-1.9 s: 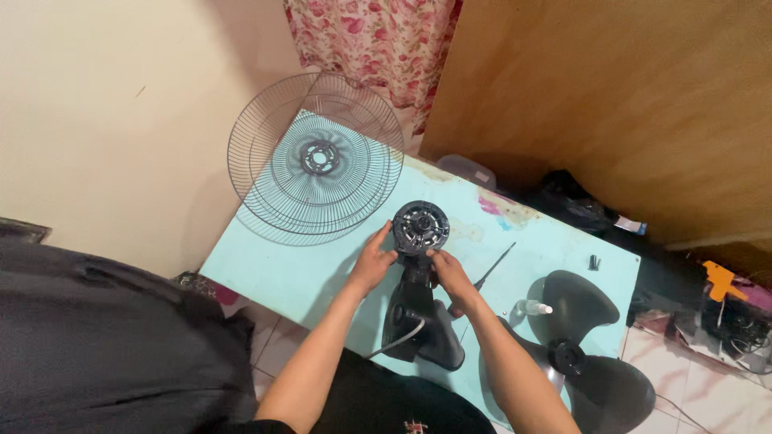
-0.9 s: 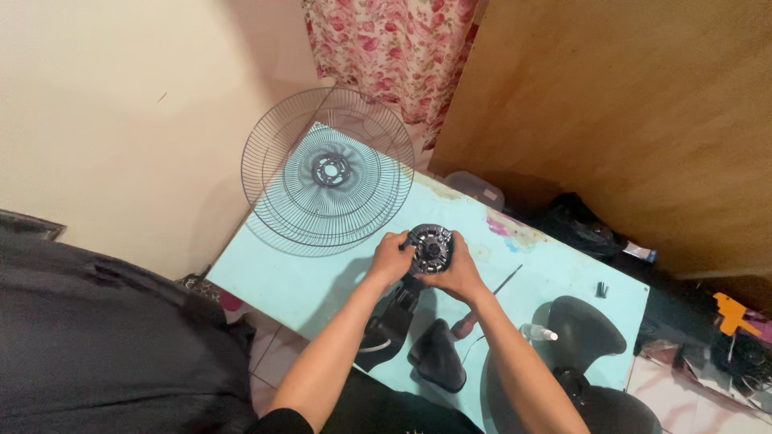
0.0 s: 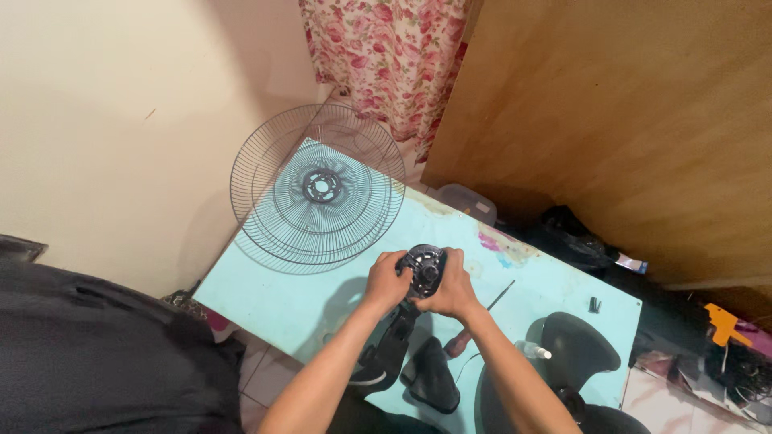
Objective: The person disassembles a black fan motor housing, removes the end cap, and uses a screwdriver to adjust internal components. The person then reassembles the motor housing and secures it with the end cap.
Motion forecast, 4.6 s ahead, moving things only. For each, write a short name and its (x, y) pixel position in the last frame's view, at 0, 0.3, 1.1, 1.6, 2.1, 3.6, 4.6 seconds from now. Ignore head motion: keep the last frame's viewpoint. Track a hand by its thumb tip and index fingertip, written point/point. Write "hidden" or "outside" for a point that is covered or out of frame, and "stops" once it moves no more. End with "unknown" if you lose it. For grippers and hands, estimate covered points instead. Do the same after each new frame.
black fan motor housing with stand: (419, 282) (418, 278) (413, 280) (414, 279) (412, 284) (414, 278) (400, 277)
left hand: (407, 267)/(404, 250) (406, 266)/(404, 253) (406, 255)/(406, 254) (399, 261)/(406, 253) (399, 263)/(405, 257) (409, 260)/(401, 233) (390, 307)/(391, 262)
right hand: (413, 297)/(443, 248) (413, 297)/(443, 245) (414, 300)/(439, 242) (413, 299)/(437, 243) (409, 300)/(433, 246) (429, 295)/(431, 291) (406, 300)/(428, 250)

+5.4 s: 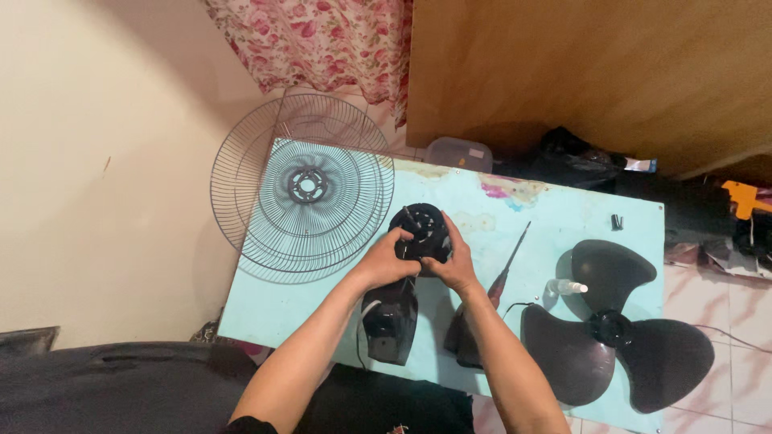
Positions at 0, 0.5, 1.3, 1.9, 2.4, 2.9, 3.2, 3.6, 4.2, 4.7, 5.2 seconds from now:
black fan motor housing with stand: (419, 246) (437, 256) (428, 260) (426, 261) (429, 260) (430, 259) (431, 258) (429, 254) (427, 255) (425, 263) (439, 261)
left hand: (415, 270)/(409, 239) (425, 272)/(433, 253) (412, 267)/(423, 254) (417, 258)/(421, 257) (422, 259)/(419, 263) (420, 265)/(410, 264) (420, 265)/(409, 266) (421, 262)/(409, 261) (418, 259)/(418, 259) (421, 263)/(419, 265) (425, 277)/(418, 268)
right hand: (421, 259)/(444, 211) (442, 267)/(450, 221) (432, 267)/(438, 230) (429, 269)/(436, 233) (431, 270)/(435, 234) (431, 269)/(433, 233) (431, 270)/(435, 233) (429, 264)/(433, 230) (428, 266)/(423, 227) (428, 261)/(425, 225) (444, 265)/(483, 235)

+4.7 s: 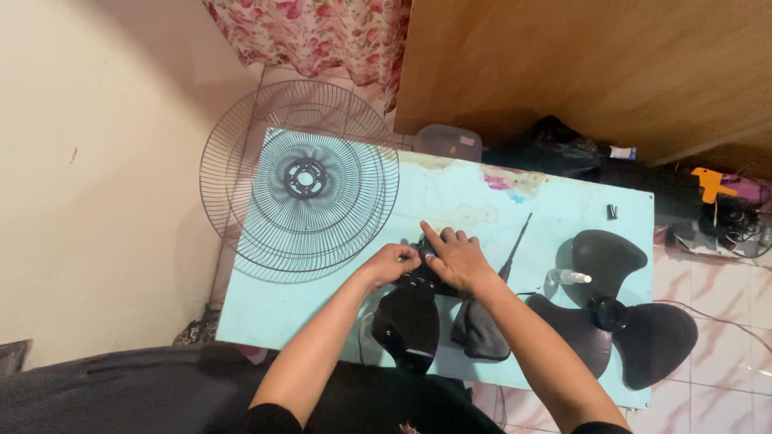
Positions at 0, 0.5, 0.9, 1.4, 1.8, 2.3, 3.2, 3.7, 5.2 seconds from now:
black fan motor housing with stand: (426, 263) (440, 260) (445, 248) (445, 253) (443, 250) (444, 252) (455, 259) (463, 254) (481, 251)
left hand: (421, 262)/(418, 264) (426, 276)/(418, 267) (427, 270)/(422, 253) (418, 275)/(421, 261) (419, 272)/(419, 261) (422, 274)/(415, 264) (429, 268)/(426, 253) (434, 258)/(437, 247) (471, 262)/(450, 243)
right hand: (431, 261)/(426, 224) (446, 264)/(483, 233) (436, 274)/(491, 232) (434, 275)/(495, 237) (432, 273)/(496, 237) (433, 276)/(494, 241) (471, 264)/(475, 235) (476, 252)/(461, 244) (495, 242)/(480, 240)

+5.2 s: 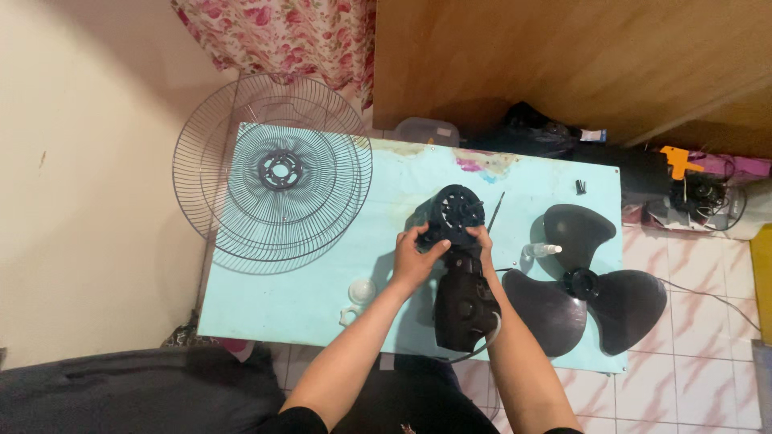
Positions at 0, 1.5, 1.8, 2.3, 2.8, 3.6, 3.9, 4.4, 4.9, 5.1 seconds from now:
black fan motor housing with stand: (458, 235) (433, 246) (432, 248) (432, 244) stops
left hand: (447, 245)/(428, 228) (418, 235)/(410, 217) (417, 236)/(409, 216) (414, 210)/(417, 202) (416, 208)/(419, 201) (389, 194)/(422, 195) (388, 196)/(416, 198) (372, 199)/(412, 198) (401, 191)/(405, 194) (406, 191)/(404, 194)
right hand: (472, 226)/(458, 225) (445, 249)/(428, 244) (460, 239)/(455, 202) (480, 186)/(432, 197) (469, 183)/(428, 196) (445, 189)/(434, 198) stops

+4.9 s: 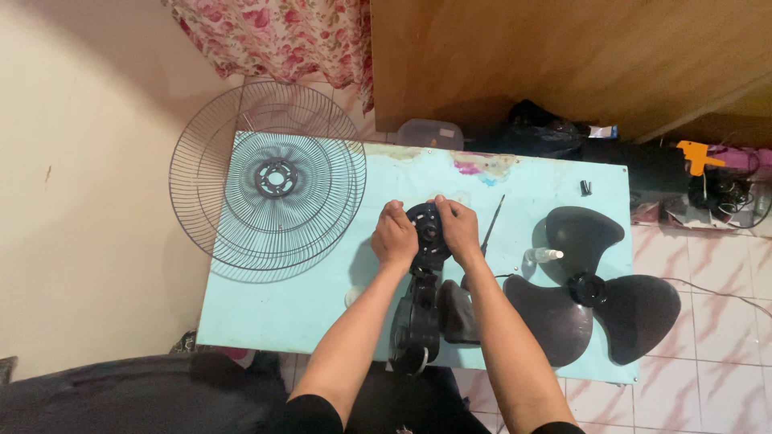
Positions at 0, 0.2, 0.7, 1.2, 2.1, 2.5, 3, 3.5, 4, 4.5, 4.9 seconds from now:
black fan motor housing with stand: (428, 251) (427, 249) (423, 246) (421, 249) (422, 233) (442, 239) (432, 255) (418, 242) (420, 250) (440, 287) (417, 302)
left hand: (394, 200)/(400, 203) (399, 200)/(399, 203) (400, 249)/(402, 226) (405, 254)/(403, 231) (474, 305)/(421, 286) (484, 332)/(435, 299) (473, 302)/(465, 278) (424, 283)/(435, 262) (400, 275)/(374, 207) (397, 344)/(408, 248) (380, 333)/(401, 264)
right hand: (438, 197)/(429, 204) (440, 196)/(432, 203) (439, 194)/(431, 202) (436, 198)/(428, 206) (459, 264)/(476, 214) (488, 256)/(494, 223) (490, 262)/(494, 223) (445, 333)/(458, 291) (427, 334)/(447, 290) (432, 317)/(452, 287) (441, 297)/(442, 284)

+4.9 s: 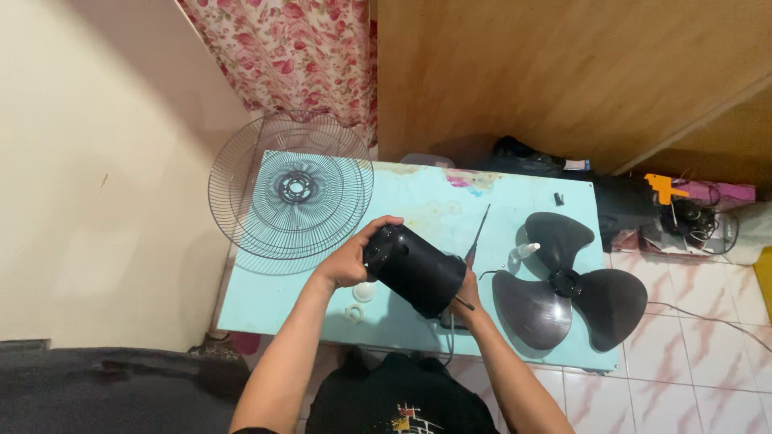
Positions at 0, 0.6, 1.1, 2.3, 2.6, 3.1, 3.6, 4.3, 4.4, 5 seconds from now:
black fan motor housing with stand: (415, 271) (400, 250) (397, 233) (406, 244) (413, 245) (423, 236) (450, 232) (466, 223) (473, 226) (434, 254)
small black plastic knob: (557, 199) (557, 199) (557, 199) (557, 199) (557, 199) (557, 199) (550, 205) (551, 189) (543, 183) (444, 236)
left hand: (384, 281)/(402, 222) (365, 270)/(381, 211) (362, 250)/(373, 197) (392, 264)/(380, 210) (401, 263)/(385, 209) (415, 229)/(401, 194) (444, 213)/(423, 196) (461, 201)/(439, 186) (468, 205)/(446, 188) (439, 252)/(416, 219)
right hand: (436, 279)/(437, 268) (419, 284)/(428, 262) (411, 283)/(425, 258) (432, 293)/(439, 295) (482, 263)/(487, 266) (564, 231)/(563, 232) (548, 212)/(551, 214) (545, 194)/(553, 193) (540, 191)/(547, 187) (442, 237)/(445, 227)

